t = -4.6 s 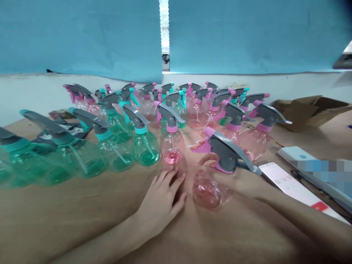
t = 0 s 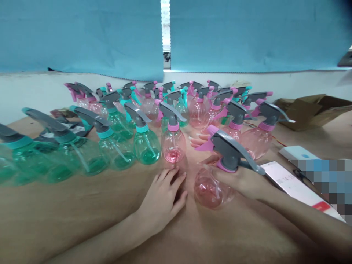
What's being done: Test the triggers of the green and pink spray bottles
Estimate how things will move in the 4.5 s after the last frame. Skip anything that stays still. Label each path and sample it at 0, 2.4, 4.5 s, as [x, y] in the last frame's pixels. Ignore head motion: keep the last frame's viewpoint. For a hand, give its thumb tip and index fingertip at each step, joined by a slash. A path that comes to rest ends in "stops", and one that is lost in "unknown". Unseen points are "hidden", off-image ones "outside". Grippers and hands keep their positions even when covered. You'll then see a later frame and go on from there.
right hand: [208, 168]/[219, 177] [208, 169]/[204, 168] unknown

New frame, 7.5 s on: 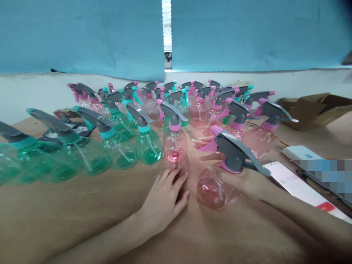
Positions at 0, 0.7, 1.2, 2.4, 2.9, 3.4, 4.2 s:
pink spray bottle with grey trigger head: [222, 177] [220, 176] [219, 176] [204, 136] stops
pink spray bottle with grey trigger head: [236, 132] [236, 132] [236, 132] [236, 132] [234, 133] [231, 133] [238, 147]
left hand: [186, 192]/[187, 175] [186, 192]/[188, 176] [187, 192]/[187, 176] [192, 189]/[194, 176] [201, 184]/[207, 174] [221, 170]/[225, 164] [211, 179]/[214, 172]
right hand: [212, 169]/[202, 162] [205, 167]/[204, 143] [214, 194]/[220, 162] [200, 146]/[208, 129] [224, 141]/[226, 140] [228, 138]/[238, 125] [233, 156]/[242, 140]

